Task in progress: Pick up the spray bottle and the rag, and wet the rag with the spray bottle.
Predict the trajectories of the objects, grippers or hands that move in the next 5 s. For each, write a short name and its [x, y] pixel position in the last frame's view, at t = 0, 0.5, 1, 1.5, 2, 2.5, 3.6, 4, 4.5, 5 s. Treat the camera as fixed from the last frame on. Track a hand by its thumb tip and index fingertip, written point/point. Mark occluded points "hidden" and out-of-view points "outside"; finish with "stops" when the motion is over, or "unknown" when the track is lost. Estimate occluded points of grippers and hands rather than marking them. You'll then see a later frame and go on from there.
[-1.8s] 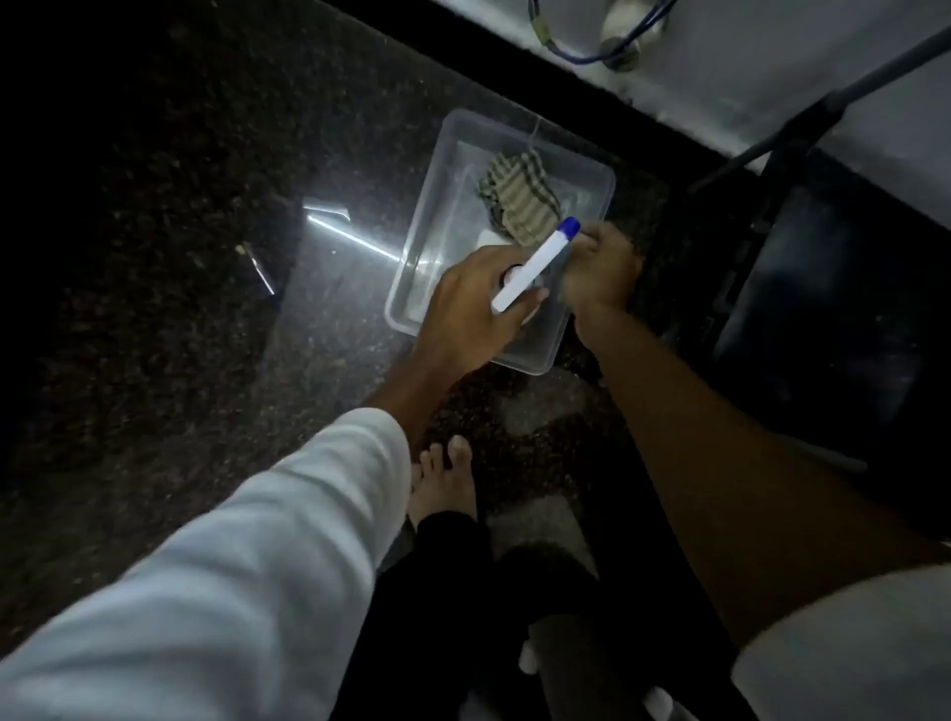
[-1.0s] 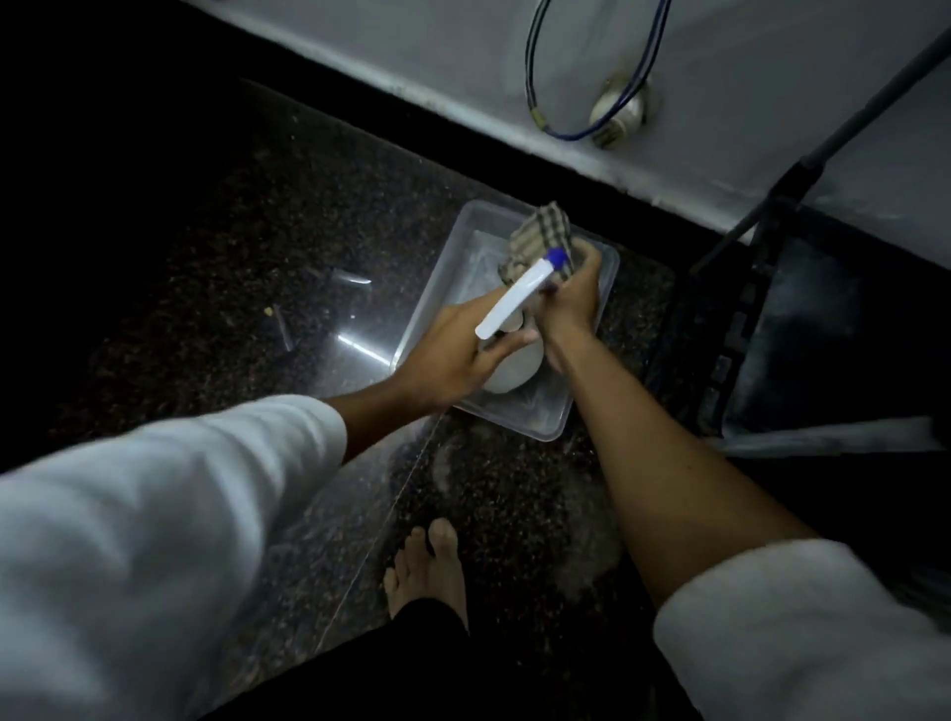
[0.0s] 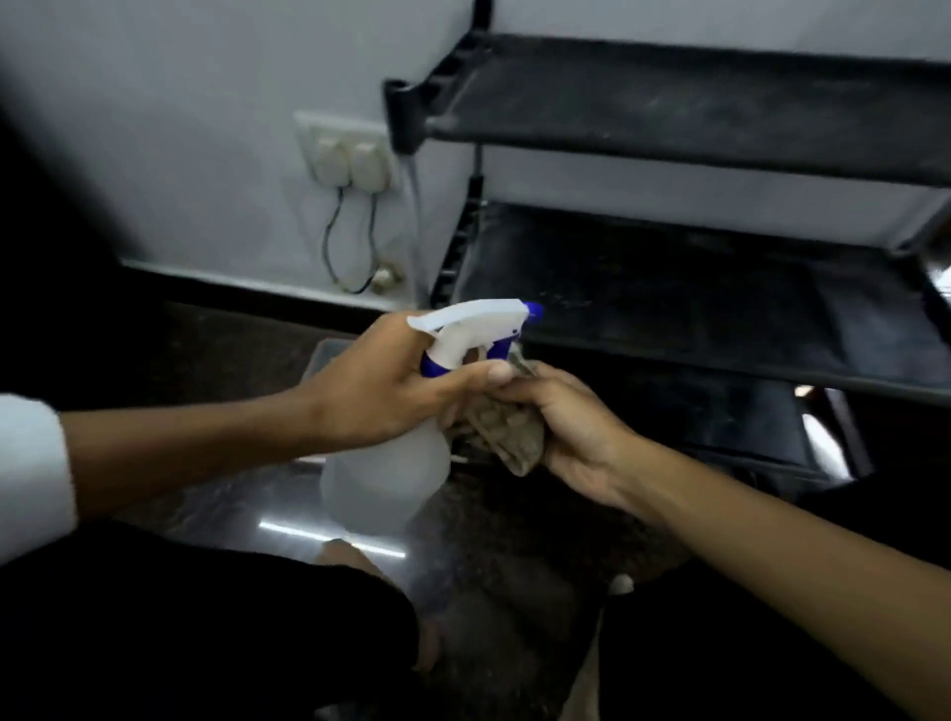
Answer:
white spray bottle with blue nozzle: [404, 442] [650, 407] [634, 459] [646, 462] [603, 467] [573, 446] [594, 495] [588, 465] [592, 470] [569, 477]
beige checkered rag: [502, 421] [839, 292] [869, 328] [879, 354] [845, 361] [826, 361] [820, 377] [823, 383] [837, 387] [789, 400]
left hand: [507, 367]/[526, 326] [788, 273]/[726, 335] [732, 370]/[739, 389] [815, 369]/[777, 386] [779, 384]/[755, 380] [742, 374]/[708, 363] [782, 414]/[723, 382] [761, 367]/[693, 339] [774, 394]/[709, 362] [682, 358]/[667, 389]
right hand: [477, 389]/[467, 380] [777, 270]/[743, 274] [806, 323]/[783, 325] [837, 326]/[771, 337] [806, 336]/[776, 343] [797, 335]/[771, 342] [799, 338]/[773, 347] [791, 341]/[765, 347] [797, 340]/[777, 349] [741, 353]/[704, 360]

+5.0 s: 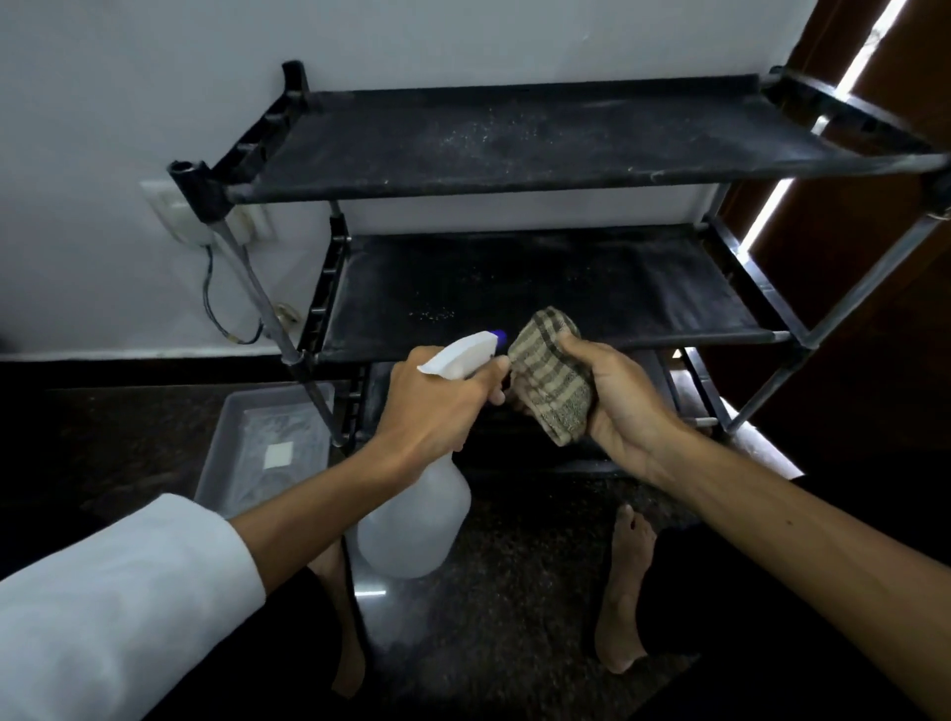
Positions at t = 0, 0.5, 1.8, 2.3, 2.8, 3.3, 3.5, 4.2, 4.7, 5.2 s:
white spray bottle with blue nozzle: [429, 476] [302, 488] [213, 297] [306, 257] [322, 198] [403, 158] [483, 171] [467, 296] [382, 441] [372, 465]
beige checkered rag: [551, 375] [449, 426] [419, 374] [423, 352] [474, 348] [503, 353] [515, 353] [562, 365] [520, 402] [521, 429]
left hand: [504, 353]/[500, 382] [284, 376]/[300, 401] [295, 103]/[296, 162] [438, 70]/[417, 135] [452, 24]/[427, 86] [567, 17]/[525, 56] [647, 55]/[605, 60] [568, 149]/[543, 166] [430, 308]/[403, 292] [409, 332]/[401, 337]
right hand: [557, 338]/[529, 350] [433, 411]/[442, 399] [401, 350]/[417, 339] [413, 321]/[425, 313] [467, 318]/[477, 310] [493, 329]/[505, 316] [508, 326]/[520, 315] [559, 335]/[568, 326] [507, 373]/[517, 355] [507, 405]/[515, 385]

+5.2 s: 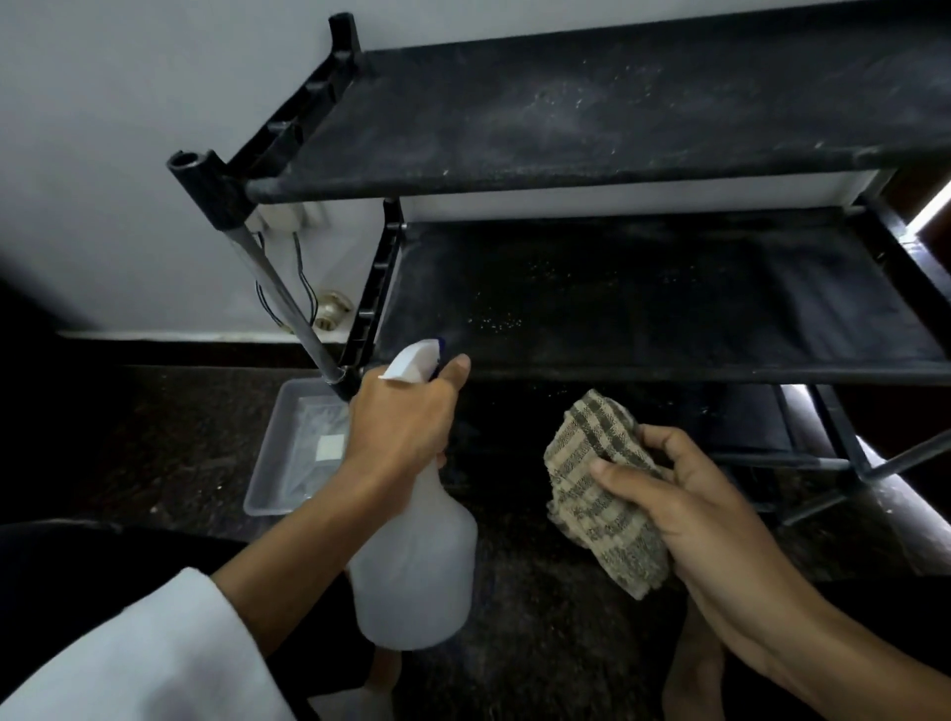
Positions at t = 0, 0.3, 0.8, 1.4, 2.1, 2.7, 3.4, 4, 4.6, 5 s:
white spray bottle with blue nozzle: [419, 513] [419, 499] [506, 466] [609, 442] [719, 475] [626, 533] [459, 572] [509, 578] [587, 584] [634, 586]
beige checkered rag: [606, 494] [623, 503] [659, 491] [766, 402] [935, 416] [764, 469] [580, 496] [604, 519] [671, 532] [715, 543]
left hand: [468, 353]/[458, 356] [469, 341]/[452, 347] [590, 324]/[549, 339] [704, 309]/[656, 324] [858, 337]/[779, 349] [678, 385]/[664, 427] [477, 437]/[477, 462] [541, 445]/[529, 475] [626, 451]/[605, 479] [689, 458]/[670, 486]
right hand: [590, 462]/[600, 431] [605, 472]/[614, 438] [644, 463]/[654, 436] [772, 371]/[778, 361] outside [777, 439]/[784, 436] [568, 473]/[573, 470] [592, 499]/[594, 491] [666, 510]/[659, 506] [710, 520]/[698, 520]

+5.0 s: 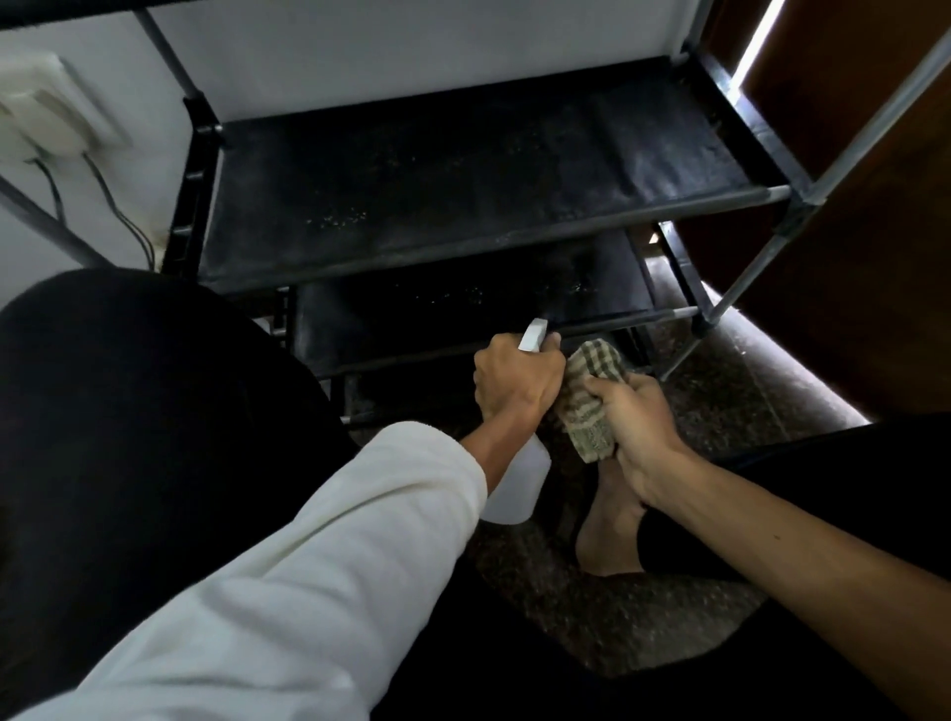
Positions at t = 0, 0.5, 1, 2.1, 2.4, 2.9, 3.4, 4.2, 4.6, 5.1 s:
white spray bottle with blue nozzle: [522, 452] [557, 435] [565, 442] [349, 536] [376, 531] [451, 514] [519, 495] [561, 488] [486, 483] [358, 508]
beige checkered rag: [588, 398] [619, 400] [629, 404] [454, 456] [470, 466] [524, 465] [579, 458] [630, 455] [556, 436] [455, 447]
left hand: [557, 326]/[542, 355] [601, 313]/[588, 341] [610, 323]/[594, 348] [341, 420]/[329, 438] [384, 414]/[373, 424] [468, 406]/[449, 421] [550, 394]/[530, 409] [605, 398]/[588, 411] [508, 389]/[506, 414] [343, 414]/[354, 432]
right hand: [581, 378]/[573, 382] [614, 383]/[606, 391] [621, 387]/[613, 396] [445, 436]/[465, 421] [462, 446]/[482, 434] [534, 438]/[546, 442] [572, 444]/[596, 427] [630, 438]/[635, 440] [573, 406]/[574, 421] [449, 431]/[459, 426]

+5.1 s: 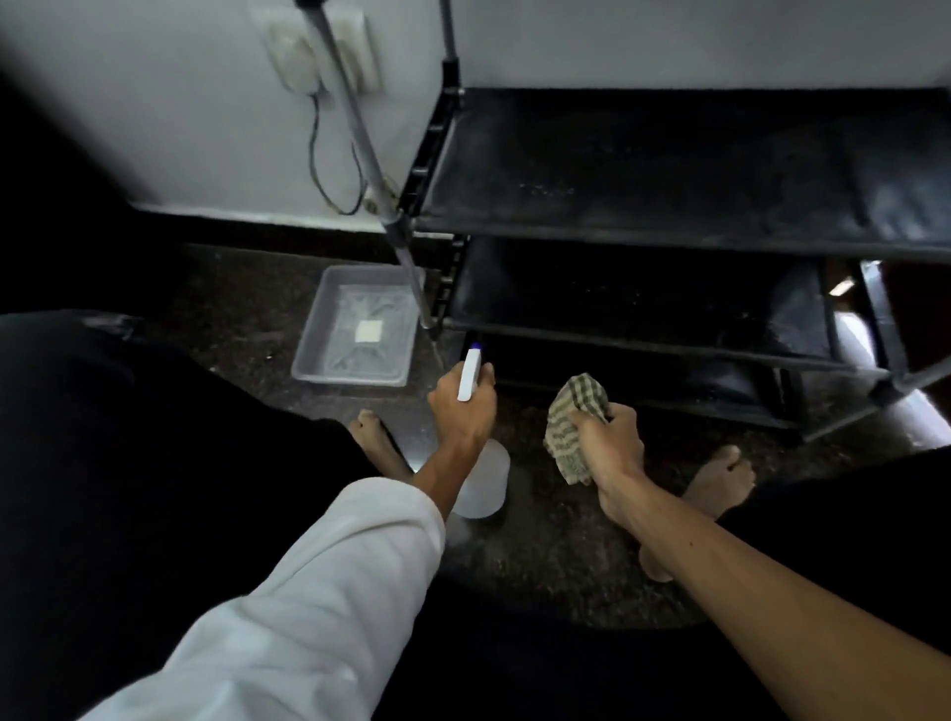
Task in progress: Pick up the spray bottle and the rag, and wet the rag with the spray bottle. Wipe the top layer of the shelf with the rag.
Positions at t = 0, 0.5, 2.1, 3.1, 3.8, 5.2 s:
white spray bottle with blue nozzle: [480, 449] [353, 386] [349, 312] [358, 292] stops
beige checkered rag: [575, 428] [523, 418] [516, 375] outside outside outside
left hand: [485, 365]/[489, 384] [345, 310]/[355, 331] [338, 286]/[331, 290] outside outside outside
right hand: [576, 411]/[582, 410] [518, 397]/[532, 394] [515, 350]/[529, 348] outside outside outside

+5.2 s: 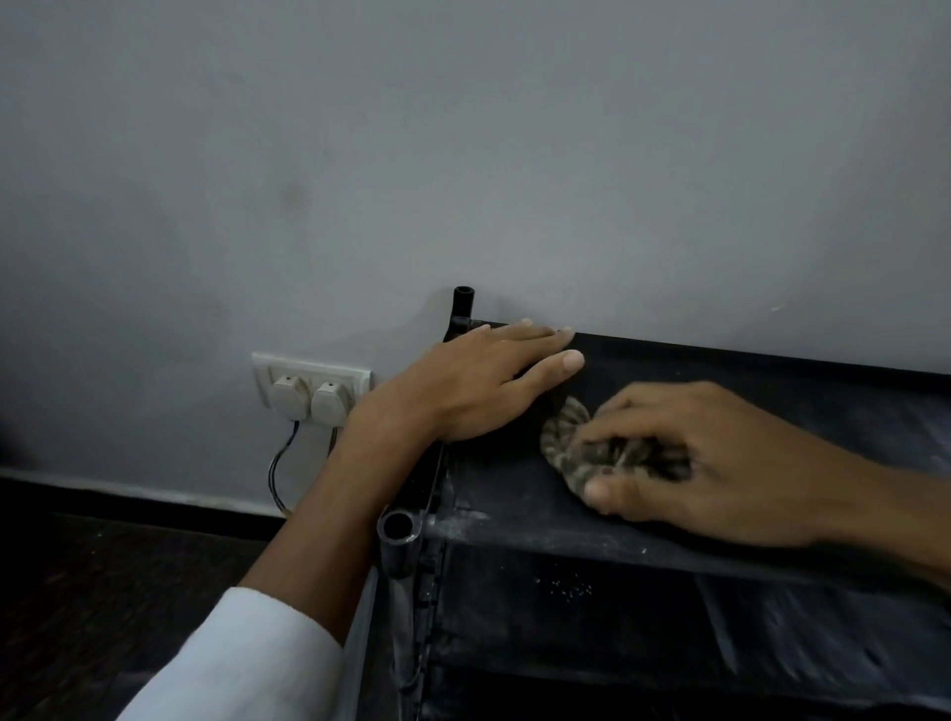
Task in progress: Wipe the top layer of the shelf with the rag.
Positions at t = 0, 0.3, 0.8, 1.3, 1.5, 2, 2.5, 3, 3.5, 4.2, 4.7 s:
beige checkered rag: [602, 450] [558, 402] [642, 447] [603, 387] [555, 460] [584, 500] [569, 493] [550, 502] [590, 493] [771, 455] [755, 464]
left hand: [572, 355]/[572, 328] [558, 329]/[567, 318] [550, 325]/[534, 361] [550, 320]/[552, 335] [550, 315]/[552, 332] [543, 310]/[552, 328] [523, 293]/[546, 315] [523, 289]/[545, 315] [530, 299]/[545, 324] [591, 402]/[621, 353] [561, 408]/[609, 358]
right hand: [590, 486]/[560, 453] [547, 439]/[524, 424] [647, 472]/[606, 444] [609, 414]/[573, 388] [573, 482]/[522, 451] [617, 491]/[532, 488] [590, 487]/[517, 492] [572, 498]/[498, 493] [635, 495]/[535, 482] [749, 470]/[700, 434] [721, 476]/[683, 466]

